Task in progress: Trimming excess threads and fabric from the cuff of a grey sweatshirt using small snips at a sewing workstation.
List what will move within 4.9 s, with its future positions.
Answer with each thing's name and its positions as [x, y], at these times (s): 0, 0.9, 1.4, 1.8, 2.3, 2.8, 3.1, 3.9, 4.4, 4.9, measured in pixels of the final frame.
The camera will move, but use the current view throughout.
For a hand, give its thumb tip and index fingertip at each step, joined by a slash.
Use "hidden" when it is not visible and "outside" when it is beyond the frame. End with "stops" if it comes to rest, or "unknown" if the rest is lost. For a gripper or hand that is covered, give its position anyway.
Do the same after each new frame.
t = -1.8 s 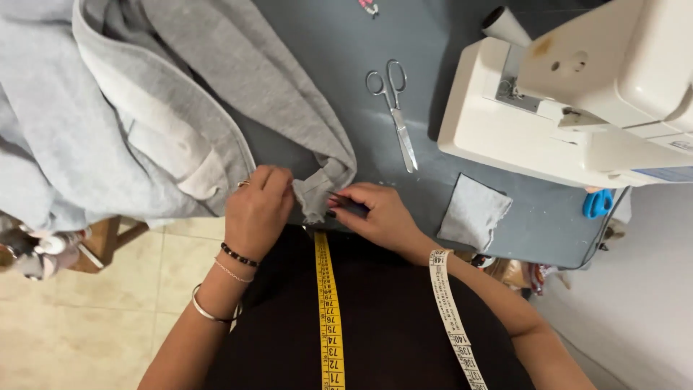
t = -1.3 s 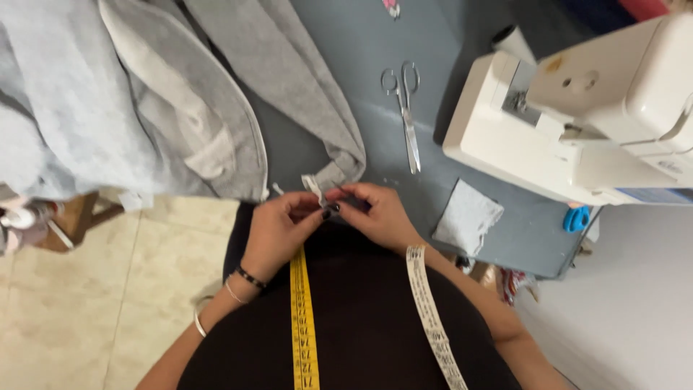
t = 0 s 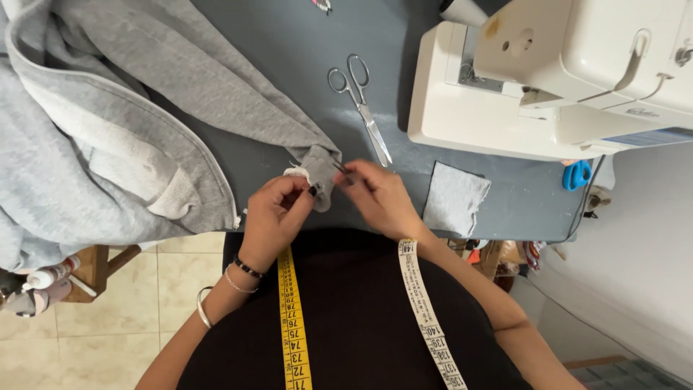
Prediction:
grey zip sweatshirt: [146, 119] [145, 120] [150, 118] [150, 122] [161, 126] [157, 128] [154, 125] [163, 122] [164, 121] [169, 120]
blue thread snips: [344, 171] [339, 195] [339, 195] [339, 198] [361, 201] [346, 196] stops
left hand: [309, 190]/[311, 187] [317, 192]/[319, 190] [319, 191]/[322, 191] [319, 196]/[323, 195] [319, 204]/[322, 202] [319, 211]/[321, 207] [320, 207]/[320, 203] [322, 191]/[325, 187] stops
right hand: [342, 183]/[341, 173] [344, 195]/[343, 203] [344, 191]/[341, 208] [343, 197]/[348, 218] [337, 202]/[337, 184] [336, 199]/[340, 190] [335, 204]/[343, 193] [355, 200]/[347, 204] [355, 193]/[348, 202] [350, 193]/[349, 204]

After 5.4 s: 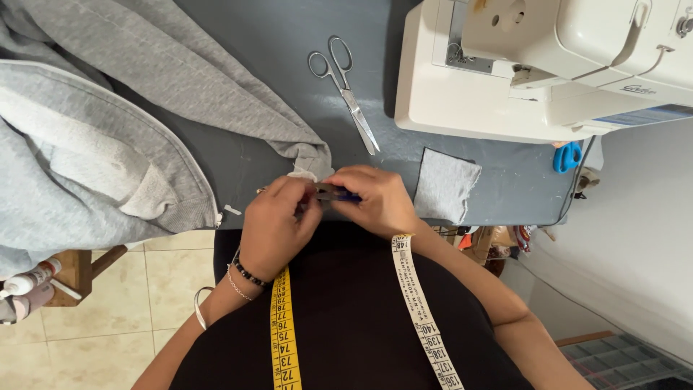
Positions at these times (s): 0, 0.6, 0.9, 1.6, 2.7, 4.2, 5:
blue thread snips: [339, 194] [335, 185] [340, 187] [335, 188] [332, 182] [339, 182] [378, 172]
left hand: [313, 195]/[314, 191] [305, 195]/[308, 192] [311, 191]/[311, 187] [308, 189]/[311, 180] [310, 189]/[312, 183] [313, 192]/[320, 173] [312, 215]/[322, 203]
right hand: [330, 200]/[329, 182] [327, 191]/[330, 176] [327, 194]/[330, 179] [343, 191]/[339, 196] [336, 187]/[335, 190] [343, 192]/[349, 210] [365, 194]/[353, 201]

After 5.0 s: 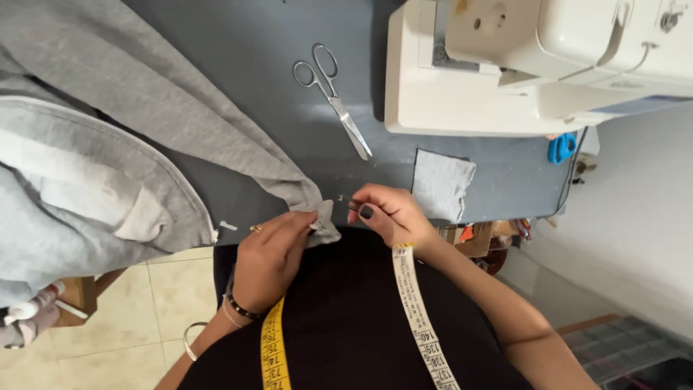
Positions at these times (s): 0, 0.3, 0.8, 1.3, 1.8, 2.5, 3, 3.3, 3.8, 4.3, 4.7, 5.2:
blue thread snips: [360, 206] [348, 212] [345, 204] [335, 200] [340, 210] [278, 117] stops
silver scissors: [335, 102] [335, 102] [335, 102] [335, 102] [335, 102] [335, 102] [352, 145] [412, 182] [358, 188] [380, 193] [402, 210] [415, 218]
left hand: [307, 228]/[316, 215] [311, 219]/[319, 214] [325, 225]/[314, 215] [310, 222]/[314, 217] [311, 216]/[313, 209] [312, 212]/[315, 208] [309, 208]/[312, 205] [311, 206]/[314, 205] [314, 206]/[317, 205] [316, 202]/[318, 197] [327, 196]/[330, 193] [333, 192]/[336, 192]
right hand: [358, 205]/[347, 211] [334, 221]/[334, 207] [331, 213]/[334, 199] [326, 207]/[330, 194] [326, 219]/[330, 202] [347, 149]/[338, 110] [396, 175]/[391, 166] [409, 157]/[412, 161] [338, 226]/[339, 205] [355, 228]/[345, 211] [430, 233]/[402, 214] [426, 255]/[432, 240]

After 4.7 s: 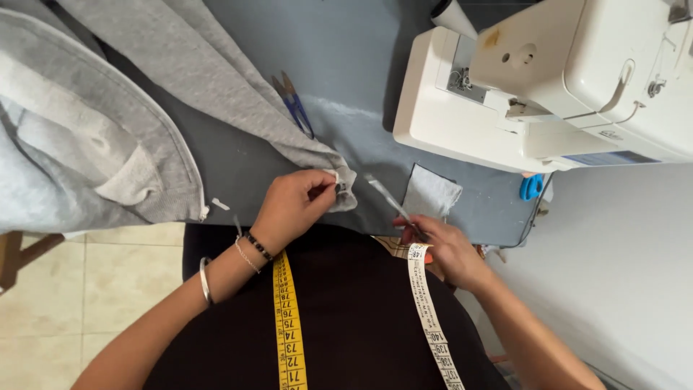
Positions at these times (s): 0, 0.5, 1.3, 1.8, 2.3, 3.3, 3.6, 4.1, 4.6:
silver scissors: [403, 213] [410, 225] [396, 224] [399, 218] [346, 173] [360, 174] [403, 203] [392, 223] [390, 219]
right hand: [427, 238]/[398, 218] [414, 261]/[421, 248] [400, 252]/[417, 249] [397, 248]/[411, 245] [345, 195]/[354, 194] [352, 194]/[359, 192] [395, 230]/[398, 219] [402, 254]/[416, 249] [397, 246]/[409, 242]

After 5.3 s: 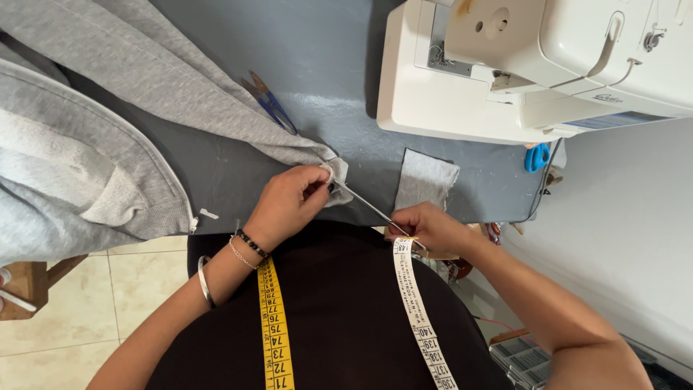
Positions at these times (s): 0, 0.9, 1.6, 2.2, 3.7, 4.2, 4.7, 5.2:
grey zip sweatshirt: [113, 119] [109, 121] [111, 114] [107, 112] [100, 112] [112, 111] stops
blue thread snips: [271, 104] [271, 104] [271, 104] [271, 104] [314, 117] [343, 187] stops
silver scissors: [384, 217] [388, 221] [409, 168] stops
left hand: [329, 186]/[328, 186] [319, 190]/[321, 186] [323, 194]/[327, 188] [319, 206]/[314, 206] [318, 182]/[322, 176] [318, 187]/[322, 182] stops
right hand: [383, 242]/[400, 239] [399, 247]/[407, 242] [333, 194]/[329, 180] [331, 195]/[336, 191] [305, 124]/[303, 115] [352, 197]/[353, 186] [345, 196]/[357, 189] [341, 195]/[351, 187]

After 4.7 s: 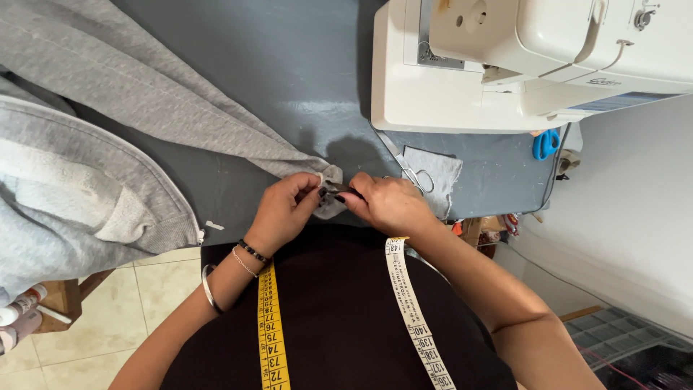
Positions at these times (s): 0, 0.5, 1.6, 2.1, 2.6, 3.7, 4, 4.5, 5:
right hand: [344, 198]/[358, 190] [342, 198]/[352, 188] [340, 195]/[347, 200] [349, 192]/[359, 209] [349, 192]/[352, 202] stops

